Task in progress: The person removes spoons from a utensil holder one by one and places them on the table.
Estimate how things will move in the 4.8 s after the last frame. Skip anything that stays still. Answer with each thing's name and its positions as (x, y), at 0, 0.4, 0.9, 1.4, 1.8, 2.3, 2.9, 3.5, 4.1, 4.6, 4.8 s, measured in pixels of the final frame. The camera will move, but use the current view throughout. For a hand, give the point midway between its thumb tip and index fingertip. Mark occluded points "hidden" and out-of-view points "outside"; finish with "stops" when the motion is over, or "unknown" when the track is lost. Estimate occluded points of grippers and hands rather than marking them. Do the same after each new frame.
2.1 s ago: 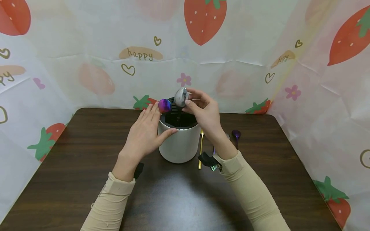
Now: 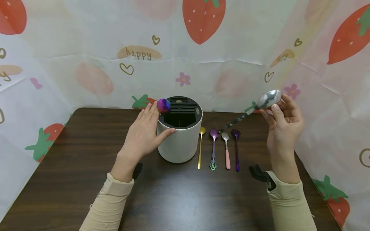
silver spoon with dark patterned handle: (250, 111) (255, 129) hidden (246, 144) stops
right hand: (267, 100) (260, 111) (251, 117) (247, 123) (244, 126) (244, 129) (246, 130) (245, 119) (225, 101) (200, 100) (190, 101)

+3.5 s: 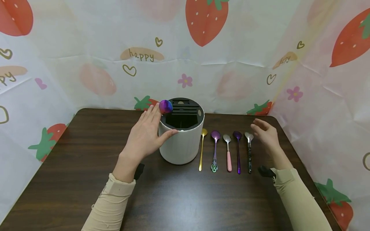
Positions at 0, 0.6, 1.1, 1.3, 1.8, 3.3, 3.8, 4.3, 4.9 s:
iridescent purple spoon with blue handle: (166, 107) (166, 107) (166, 107) (166, 107) (166, 107) (173, 104) (183, 101) (196, 99) (211, 99)
right hand: (247, 121) (227, 103) (202, 101) (192, 102) (176, 103) (175, 103) (184, 99) (201, 93) (226, 89)

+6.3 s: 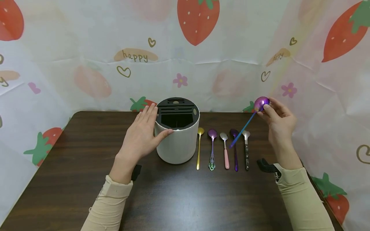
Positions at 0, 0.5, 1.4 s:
iridescent purple spoon with blue handle: (250, 120) (254, 138) (259, 149)
right hand: (258, 102) (252, 114) (253, 127)

